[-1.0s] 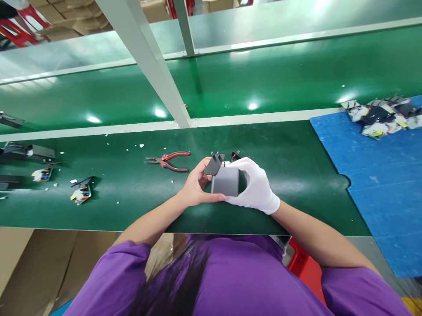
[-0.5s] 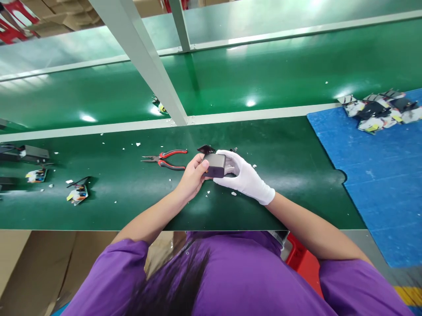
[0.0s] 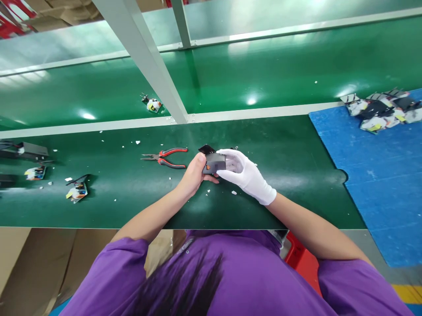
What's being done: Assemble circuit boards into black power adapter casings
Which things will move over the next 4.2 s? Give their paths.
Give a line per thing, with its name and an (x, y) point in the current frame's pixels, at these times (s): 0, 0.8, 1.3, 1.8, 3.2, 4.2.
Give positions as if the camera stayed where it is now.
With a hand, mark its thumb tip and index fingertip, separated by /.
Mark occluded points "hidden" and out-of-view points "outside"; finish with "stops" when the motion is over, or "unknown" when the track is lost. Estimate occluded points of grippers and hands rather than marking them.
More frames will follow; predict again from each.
black power adapter casing with wired plug cap: (215, 163) (225, 161) (214, 172) (216, 182) (220, 170) (223, 163)
left hand: (204, 152)/(211, 160) (218, 167)/(221, 156) (221, 193)/(222, 162) (218, 203)/(220, 170) (217, 174)/(230, 154) (223, 172)/(222, 154)
right hand: (217, 172)/(218, 153) (222, 170)/(229, 151) (213, 194)/(216, 167) (211, 196)/(212, 163) (215, 182)/(221, 156) (223, 167)/(222, 153)

